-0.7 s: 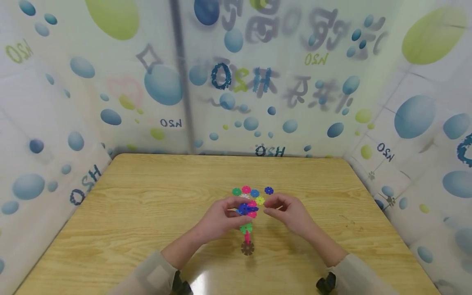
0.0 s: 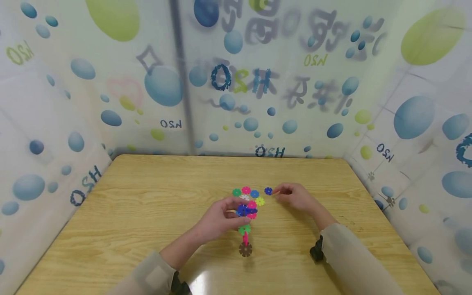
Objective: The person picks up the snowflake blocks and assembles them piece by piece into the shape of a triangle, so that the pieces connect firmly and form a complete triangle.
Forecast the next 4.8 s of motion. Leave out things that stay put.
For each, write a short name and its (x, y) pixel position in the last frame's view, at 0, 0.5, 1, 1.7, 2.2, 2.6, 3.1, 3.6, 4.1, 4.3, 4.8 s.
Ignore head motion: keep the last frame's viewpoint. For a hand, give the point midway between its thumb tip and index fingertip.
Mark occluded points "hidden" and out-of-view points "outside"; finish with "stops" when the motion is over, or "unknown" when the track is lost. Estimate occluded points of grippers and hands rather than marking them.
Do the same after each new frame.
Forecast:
dark blue snowflake block: (268, 191) (268, 191) (269, 198) (272, 200) (274, 202) (273, 206) (262, 208) (259, 209) (256, 211) (255, 210) (252, 211)
right hand: (271, 195) (269, 196) (269, 199) (268, 201) (270, 203) (271, 206) (261, 206) (258, 208) (256, 209) stops

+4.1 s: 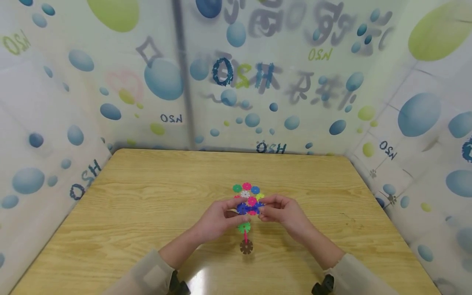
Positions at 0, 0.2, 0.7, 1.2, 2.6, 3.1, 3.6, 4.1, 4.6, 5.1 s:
multicolored snowflake block assembly: (242, 210) (241, 209) (238, 210) (233, 210) stops
dark blue snowflake block: (258, 208) (257, 207) (254, 208) (250, 208) stops
yellow snowflake block: (260, 197) (260, 197) (260, 197) (260, 197) (262, 202) (265, 203) (261, 206) (258, 207) stops

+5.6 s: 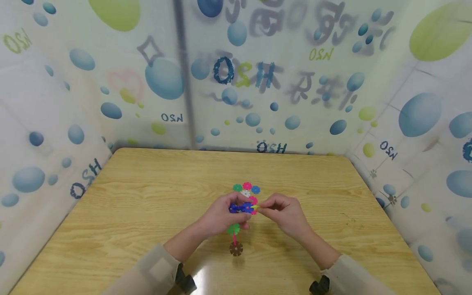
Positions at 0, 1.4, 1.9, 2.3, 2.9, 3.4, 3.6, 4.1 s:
pink snowflake block: (254, 212) (254, 212) (253, 213) (257, 216) (259, 217) (263, 212) (263, 205) (262, 207)

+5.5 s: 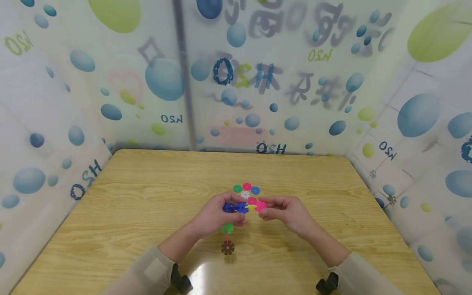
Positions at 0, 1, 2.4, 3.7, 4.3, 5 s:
yellow snowflake block: (251, 207) (251, 208) (249, 208) (251, 207) (249, 204) (245, 200)
pink snowflake block: (261, 207) (262, 209) (260, 208) (260, 210) (258, 205) (254, 201)
left hand: (241, 210) (242, 210) (239, 210) (241, 209) (240, 206) (236, 202)

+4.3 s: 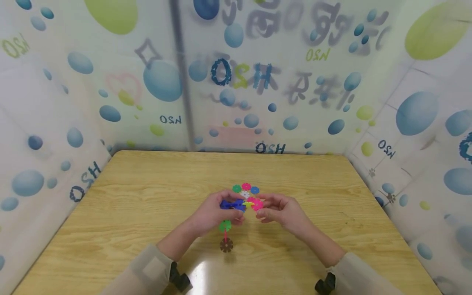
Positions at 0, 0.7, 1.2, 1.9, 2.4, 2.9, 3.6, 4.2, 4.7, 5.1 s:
pink snowflake block: (251, 200) hidden hidden (255, 208) (260, 209) (265, 202) (263, 203) (263, 202) (267, 202) (273, 199)
right hand: (253, 203) (254, 201) (253, 205) (252, 208) (256, 210) (263, 203) (263, 204) (262, 203) (257, 204) (261, 201)

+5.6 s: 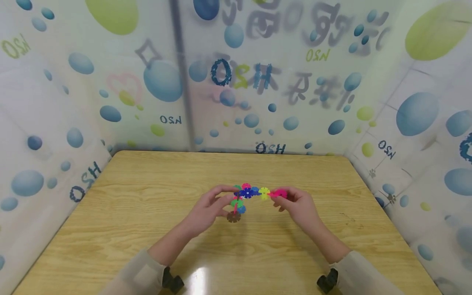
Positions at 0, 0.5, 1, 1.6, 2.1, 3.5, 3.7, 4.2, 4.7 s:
multicolored snowflake block assembly: (239, 195) (244, 194) (242, 199) (240, 211) (241, 218) (235, 224) (238, 224) (242, 225) (243, 224)
dark blue snowflake block: (249, 193) (249, 192) (247, 198) (244, 212) (244, 218) (252, 225) (256, 225) (260, 225) (261, 226)
yellow snowflake block: (264, 193) (265, 193) (263, 200) (260, 211) (258, 218) (259, 227) (264, 226) (267, 227) (268, 228)
pink snowflake block: (274, 194) (276, 194) (273, 200) (268, 211) (265, 217) (267, 227) (273, 225) (276, 226) (277, 227)
pink snowflake block: (282, 193) (282, 194) (279, 198) (275, 209) (271, 215) (273, 231) (279, 228) (284, 229) (285, 230)
left hand: (231, 192) (236, 204) (238, 205) (239, 205) (239, 206) (238, 206) (239, 207) stops
right hand: (268, 196) (269, 196) (267, 202) (262, 213) (261, 218) (254, 192) (258, 193) (255, 196) (251, 198)

